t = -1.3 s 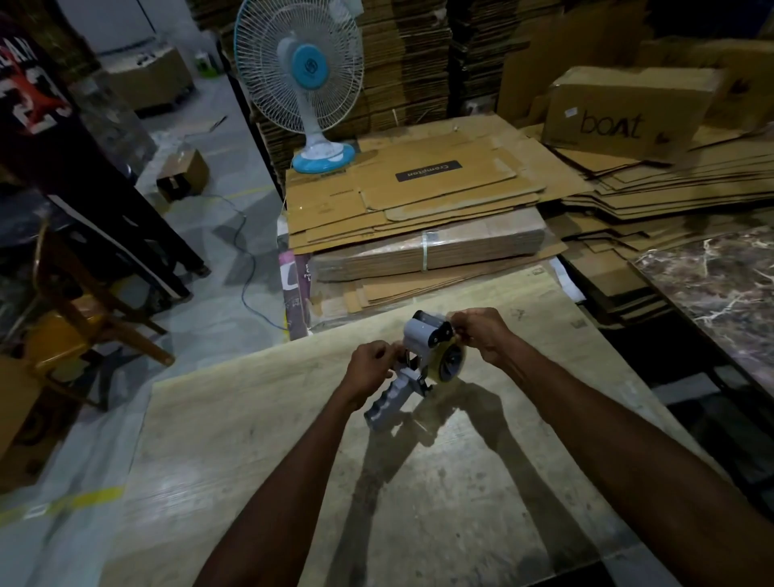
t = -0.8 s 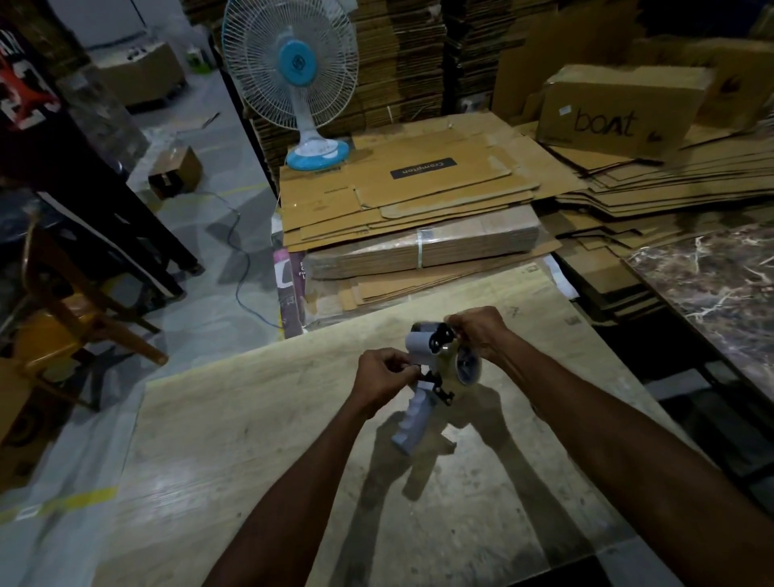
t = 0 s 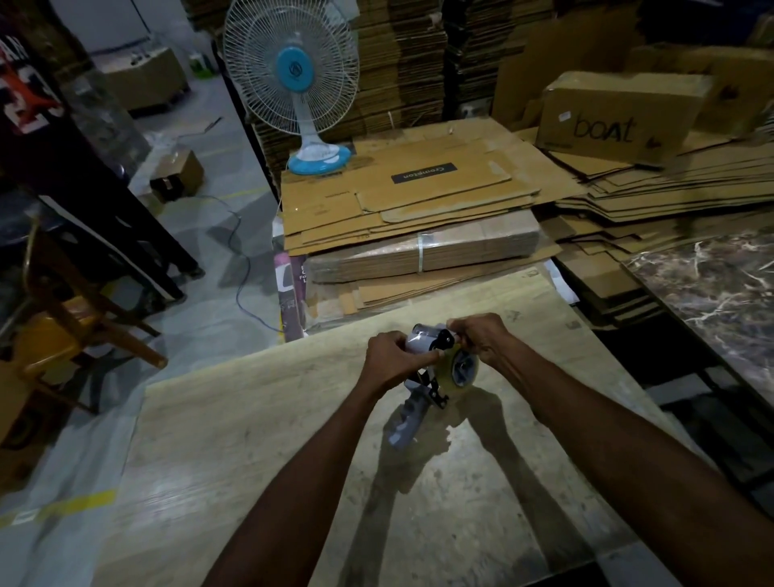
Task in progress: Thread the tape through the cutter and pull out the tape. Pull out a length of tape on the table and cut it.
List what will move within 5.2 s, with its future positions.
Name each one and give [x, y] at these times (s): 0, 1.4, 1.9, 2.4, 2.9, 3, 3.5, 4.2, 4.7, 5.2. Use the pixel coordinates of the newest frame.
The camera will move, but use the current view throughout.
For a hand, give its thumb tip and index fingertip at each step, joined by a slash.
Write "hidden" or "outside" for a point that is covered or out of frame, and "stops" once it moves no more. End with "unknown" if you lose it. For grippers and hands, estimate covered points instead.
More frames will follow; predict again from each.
grey tape dispenser with tape roll: [429, 369] [446, 313] [462, 305] [448, 312] [432, 347] [428, 351] [422, 379] [418, 379] [408, 374] [405, 372]
left hand: [441, 352]/[417, 353] [410, 298]/[417, 309] [397, 311]/[408, 333] [389, 320]/[394, 336] [384, 343]/[383, 350] [384, 350]/[381, 359] [390, 374]/[384, 377] [381, 405]/[384, 372] [382, 428]/[387, 372] [380, 431]/[387, 370]
right hand: [448, 327]/[453, 329] [460, 316]/[432, 340] [471, 304]/[455, 334] [461, 317]/[455, 351] [439, 345]/[438, 378] [436, 349]/[441, 390] [428, 379]/[430, 408] [423, 378]/[427, 420] [420, 368]/[420, 406] [419, 361]/[426, 402]

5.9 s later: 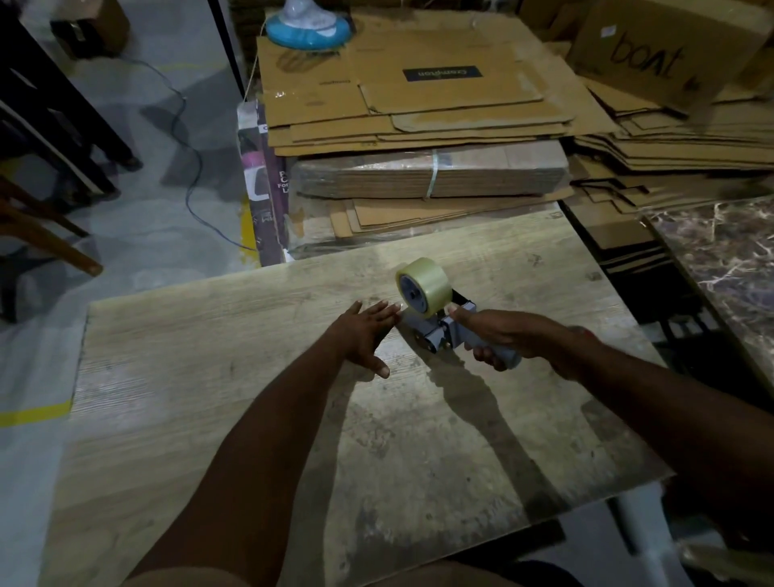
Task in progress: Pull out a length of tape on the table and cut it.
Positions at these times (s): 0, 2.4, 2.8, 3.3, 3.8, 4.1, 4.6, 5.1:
grey tape dispenser with tape roll: [439, 320] [493, 341] [515, 332] [545, 329] [540, 331] [517, 316] [507, 329] [515, 336]
left hand: [391, 373]/[398, 308] [386, 374]/[396, 310] [388, 368]/[391, 316] [388, 380]/[395, 342] [391, 380]/[392, 338] [395, 387]/[381, 327] [391, 391]/[361, 350] [429, 405]/[388, 363]
right hand: [449, 301]/[466, 347] [508, 318]/[510, 347] [535, 313]/[535, 353] [565, 312]/[540, 347] [527, 332]/[511, 343] [485, 318]/[484, 333] [486, 338]/[497, 372] [494, 401]/[506, 369]

